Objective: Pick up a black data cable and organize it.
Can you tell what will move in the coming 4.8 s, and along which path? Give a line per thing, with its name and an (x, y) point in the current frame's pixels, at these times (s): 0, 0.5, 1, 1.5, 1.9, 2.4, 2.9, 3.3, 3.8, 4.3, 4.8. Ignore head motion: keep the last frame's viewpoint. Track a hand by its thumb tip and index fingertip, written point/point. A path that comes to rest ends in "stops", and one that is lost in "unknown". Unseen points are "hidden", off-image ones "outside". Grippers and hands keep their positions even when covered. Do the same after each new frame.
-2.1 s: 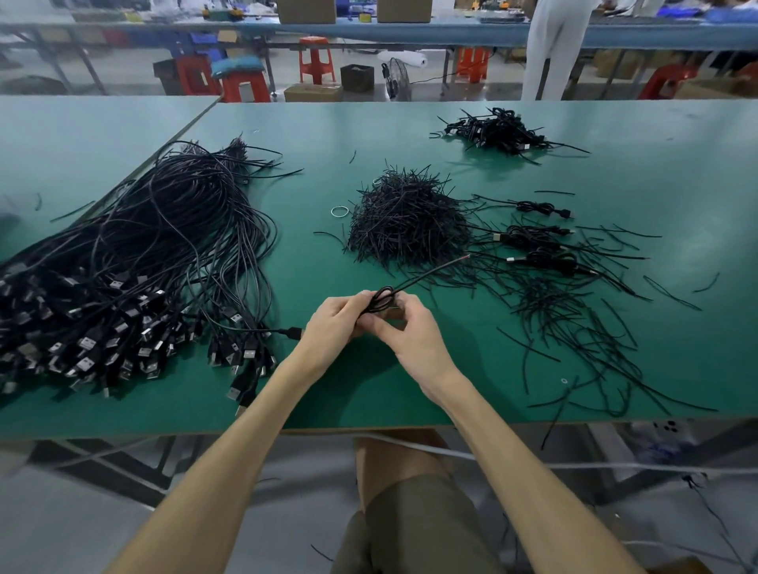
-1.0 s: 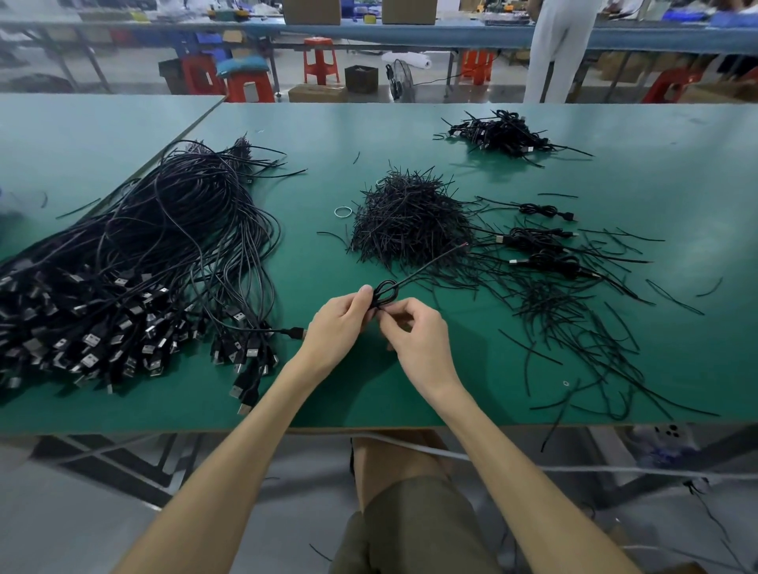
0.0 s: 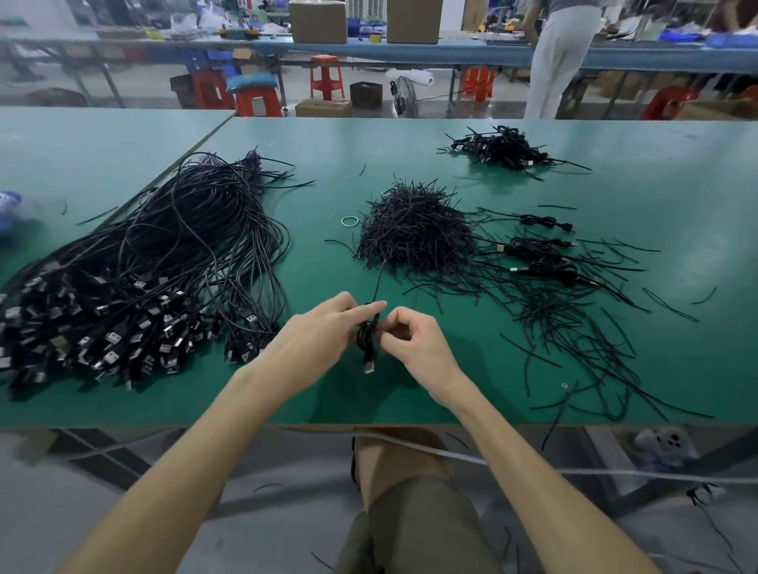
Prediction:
black USB data cable: (367, 335) (385, 311) (392, 315) (385, 302) (379, 318) (384, 306) (389, 320) (389, 315) (385, 319) (391, 306) (512, 249)
left hand: (345, 327)/(386, 299) (386, 312)/(363, 321) (386, 318)/(396, 308) (385, 296)/(371, 298) (354, 316)/(381, 295) (379, 297)/(357, 313) (370, 318)/(388, 310) (384, 308)/(379, 309) (369, 295)/(371, 293) (358, 303)/(374, 287) (271, 324)/(279, 316)
right hand: (378, 336)/(380, 338) (381, 326)/(380, 325) (383, 322)/(385, 323) (380, 322)/(378, 324) (380, 324)/(378, 322) (380, 322)/(379, 323) (383, 322)/(382, 325) (381, 329)/(385, 333) (383, 324)/(382, 327) (395, 312)/(395, 309) (515, 261)/(514, 261)

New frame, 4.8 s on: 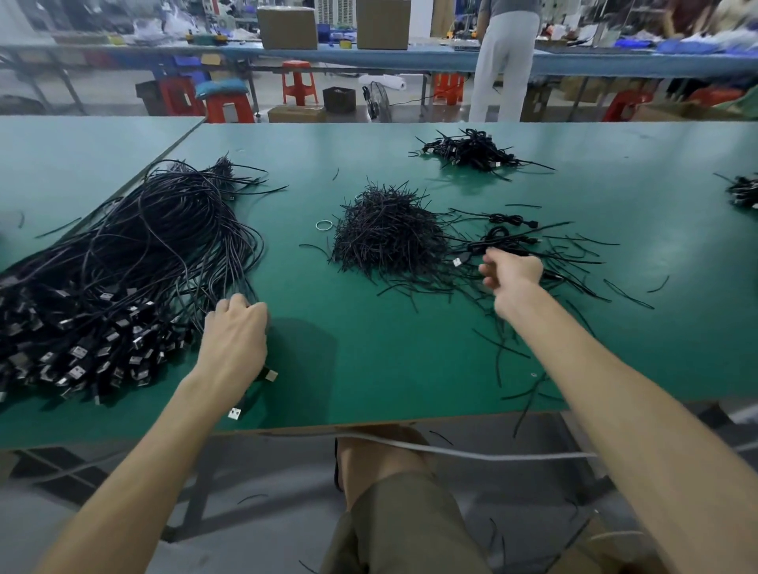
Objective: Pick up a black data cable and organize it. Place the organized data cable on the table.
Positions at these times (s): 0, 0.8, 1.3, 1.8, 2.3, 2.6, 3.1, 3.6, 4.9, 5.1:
black USB data cable: hidden (284, 282) (356, 310) (342, 336) (351, 327) (356, 311) (336, 309) (355, 333) (331, 328) (320, 322)
left hand: (248, 331)/(257, 322) (300, 309)/(305, 297) (351, 313)/(342, 291) (331, 284)/(368, 302) (366, 353)/(367, 372) (358, 325)/(372, 318) (330, 291)/(368, 288) (362, 352)/(362, 379) (327, 311)/(355, 312) (304, 298)/(337, 294)
right hand: (486, 259)/(485, 259) (391, 312)/(380, 287) (366, 335)/(355, 340) (341, 350)/(344, 369) (370, 318)/(400, 331) (373, 283)/(387, 334) (344, 315)/(357, 362) (368, 294)/(405, 333) (350, 288)/(357, 336) (325, 330)/(333, 363)

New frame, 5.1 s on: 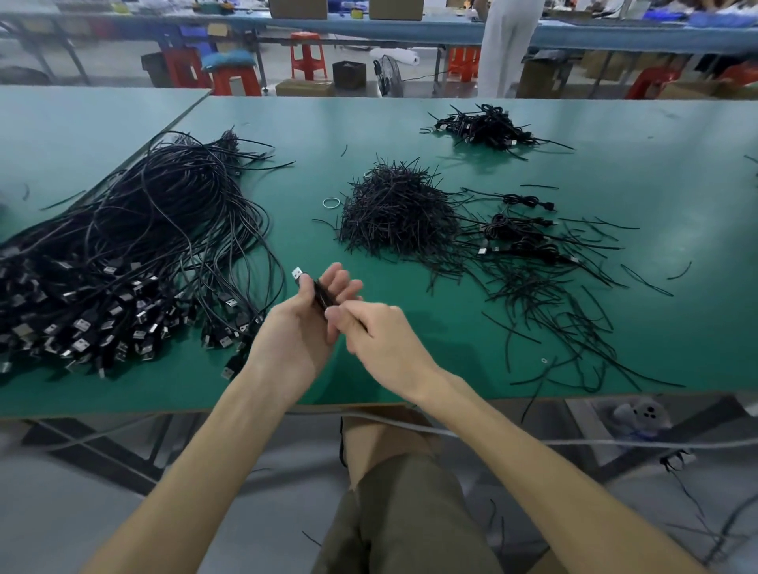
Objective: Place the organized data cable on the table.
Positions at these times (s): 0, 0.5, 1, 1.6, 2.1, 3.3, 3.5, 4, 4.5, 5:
black USB data cable: (326, 299) (326, 301) (345, 308) (360, 324) (357, 319) (339, 256) (342, 253) (361, 264) stops
black twist tie: hidden hidden hidden hidden hidden (400, 243) (402, 268) (368, 279) (370, 279) (363, 281)
left hand: (310, 275)/(344, 271) (293, 275)/(301, 290) (347, 300)/(364, 319) (348, 325)/(348, 321) (364, 321)/(355, 331) (331, 257)/(341, 285) (332, 256)/(342, 285) (347, 263)/(345, 288) (350, 258)/(353, 285) (353, 261)/(351, 288)
right hand: (331, 307)/(338, 341) (330, 326)/(345, 321) (353, 329)/(339, 306) (364, 331)/(355, 315) (387, 321)/(375, 327) (403, 246)/(406, 256) (409, 262)/(413, 271) (372, 283)/(378, 288) (373, 284)/(380, 290) (365, 286)/(374, 290)

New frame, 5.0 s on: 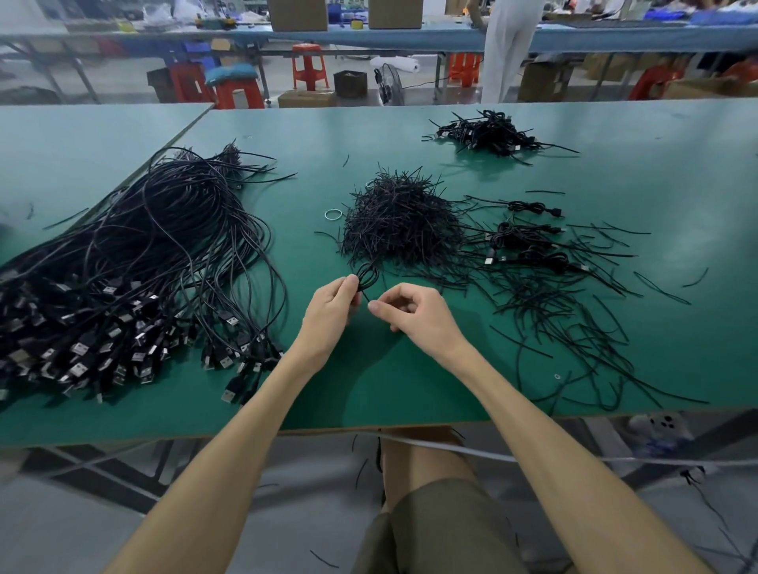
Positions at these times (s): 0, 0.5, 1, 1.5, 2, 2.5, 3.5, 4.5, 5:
black USB data cable: (365, 279) (378, 297) (380, 298) (376, 301) (374, 298) (388, 292) (369, 313) (389, 297) (380, 304)
black twist tie: (366, 298) (368, 305) (370, 305) (369, 306) (371, 305) (391, 293) (373, 309) hidden hidden
left hand: (355, 278)/(354, 306) (367, 288)/(378, 314) (366, 288)/(359, 319) (366, 293)/(352, 319) (363, 292)/(344, 317) (377, 285)/(386, 292) (351, 309)/(376, 250) (385, 283)/(391, 326) (385, 305)/(364, 291)
right hand: (368, 304)/(377, 307) (364, 315)/(368, 291) (376, 314)/(378, 305) (379, 313)/(373, 308) (380, 311)/(382, 313) (396, 295)/(405, 306) (385, 309)/(380, 309) (391, 300)/(388, 304) (382, 319)/(381, 323)

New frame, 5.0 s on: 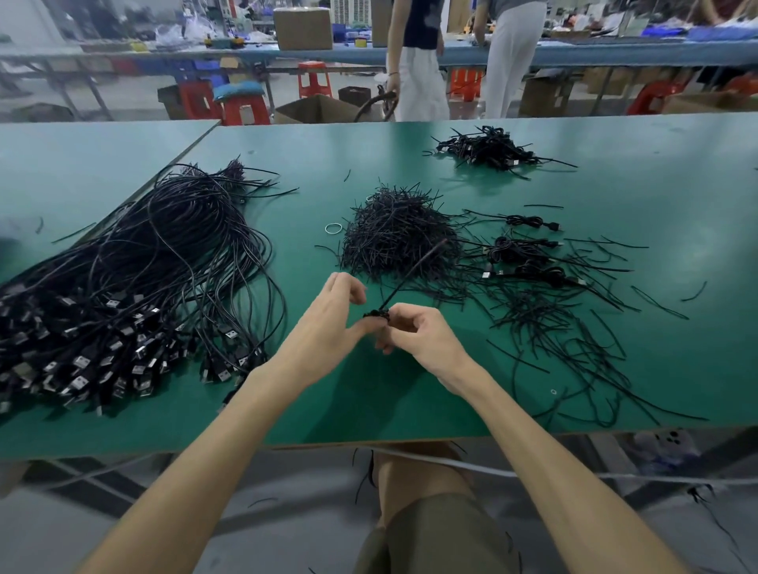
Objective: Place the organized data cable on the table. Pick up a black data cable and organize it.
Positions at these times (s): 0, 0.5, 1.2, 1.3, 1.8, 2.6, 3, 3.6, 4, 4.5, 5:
black USB data cable: (378, 316) (366, 332) (372, 330) (375, 327) (380, 318) (386, 310) (504, 249) (511, 248) hidden hidden hidden
black USB data cable: hidden hidden hidden hidden hidden hidden hidden (294, 300) (363, 353) (367, 336) (384, 345)
left hand: (383, 317)/(363, 303) (371, 304)/(347, 303) (377, 344)/(371, 306) (381, 337)/(374, 312) (386, 292)/(363, 293) (378, 306)/(390, 309) (291, 336)/(277, 322) (318, 330)/(316, 333) (375, 327)/(369, 326) (371, 301)/(391, 313) (397, 337)/(404, 380)
right hand: (381, 331)/(380, 335) (375, 328)/(375, 333) (378, 325)/(380, 329) (380, 324)/(382, 328) (381, 322)/(384, 326) (394, 294)/(389, 312) (512, 249)/(507, 256) (465, 283)/(465, 259) (378, 343)/(364, 322) (366, 363)/(363, 377) (383, 370)/(408, 392)

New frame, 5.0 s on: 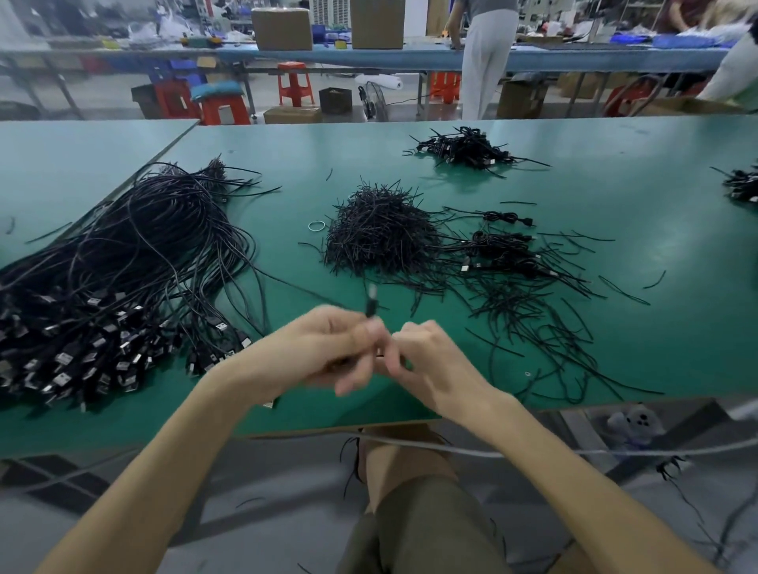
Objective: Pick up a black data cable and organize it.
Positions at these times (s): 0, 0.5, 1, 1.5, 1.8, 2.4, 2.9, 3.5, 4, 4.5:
black USB data cable: (372, 331) (366, 327) (340, 336) (345, 322) (330, 311) (342, 323) (336, 318) (360, 329) (359, 332) (347, 338)
left hand: (384, 322)/(391, 362) (381, 338)/(387, 358) (332, 295)/(339, 331) (338, 301)/(367, 289) (299, 272)/(317, 287) (325, 297)/(354, 290) (315, 293)/(326, 307) (350, 325)/(361, 345) (349, 332)/(359, 343) (361, 339)/(347, 354)
right hand: (371, 357)/(395, 377) (375, 308)/(388, 349) (361, 339)/(392, 350) (352, 319)/(362, 342) (372, 335)/(379, 343) (356, 313)/(356, 311) (341, 341)/(350, 318) (341, 349)/(339, 326) (346, 352)/(359, 353) (383, 339)/(371, 347)

